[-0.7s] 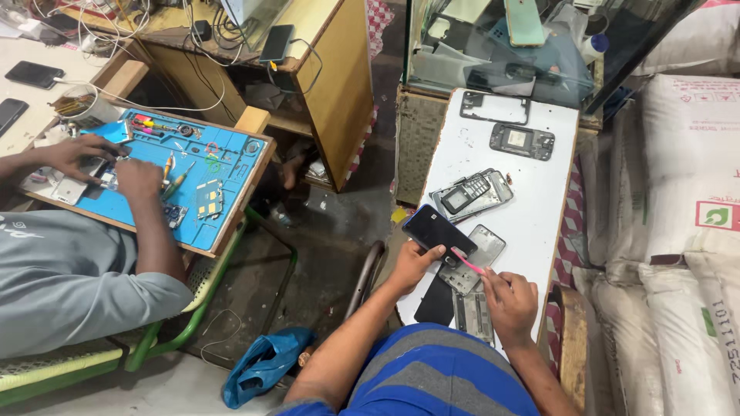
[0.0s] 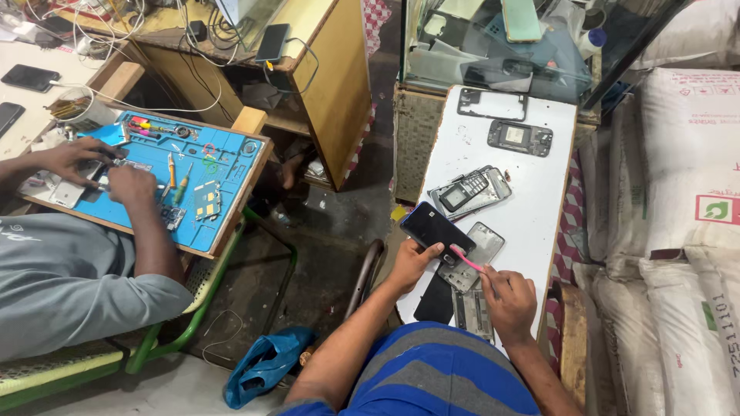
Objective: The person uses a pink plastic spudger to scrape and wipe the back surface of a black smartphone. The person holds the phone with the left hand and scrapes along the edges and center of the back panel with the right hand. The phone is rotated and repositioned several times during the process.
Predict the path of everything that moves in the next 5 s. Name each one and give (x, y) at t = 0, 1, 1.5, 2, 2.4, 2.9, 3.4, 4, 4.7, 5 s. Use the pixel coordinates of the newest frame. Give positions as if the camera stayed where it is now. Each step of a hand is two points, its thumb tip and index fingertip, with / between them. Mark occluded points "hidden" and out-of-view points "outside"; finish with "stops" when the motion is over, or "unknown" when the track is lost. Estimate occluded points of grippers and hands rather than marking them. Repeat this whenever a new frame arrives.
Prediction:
black smartphone: (438, 233) (432, 230) (437, 234) (463, 236) (460, 233) (472, 234) (473, 237) (477, 240) (484, 236) (483, 235)
pink plastic brush-like spudger: (468, 260) (485, 252) (473, 254) (501, 240) (490, 244) (501, 239) (501, 241) (480, 248) (502, 240) (473, 256)
left hand: (441, 246)/(443, 247) (434, 246)/(432, 250) (430, 241)/(437, 236) (454, 241)/(465, 231) (454, 245)/(461, 234) (443, 231)/(464, 229) (449, 234)/(462, 218) (460, 243)/(467, 226) (464, 264)/(475, 225) (452, 237)/(472, 223)
right hand: (480, 277)/(484, 266) (489, 277)/(485, 269) (485, 273)/(482, 258) (510, 266)/(511, 244) (503, 270)/(501, 248) (509, 269)/(510, 247) (506, 264)/(506, 251) (500, 272)/(493, 256) (509, 268)/(507, 247) (493, 277)/(485, 260)

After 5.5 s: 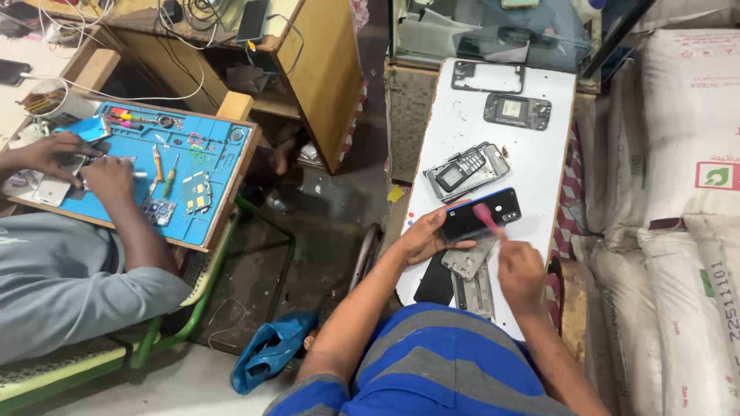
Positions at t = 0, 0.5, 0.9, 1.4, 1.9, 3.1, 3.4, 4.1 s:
pink plastic brush-like spudger: (490, 224) (465, 236) (471, 233) (494, 221) (473, 232) (489, 221) (489, 222) (478, 229)
right hand: (497, 247)/(494, 238) (489, 258)/(483, 251) (496, 257)/(482, 238) (499, 246)/(499, 241) (492, 254)/(487, 246) (496, 249)/(492, 228) (495, 247)/(491, 237) (493, 255)/(486, 244)

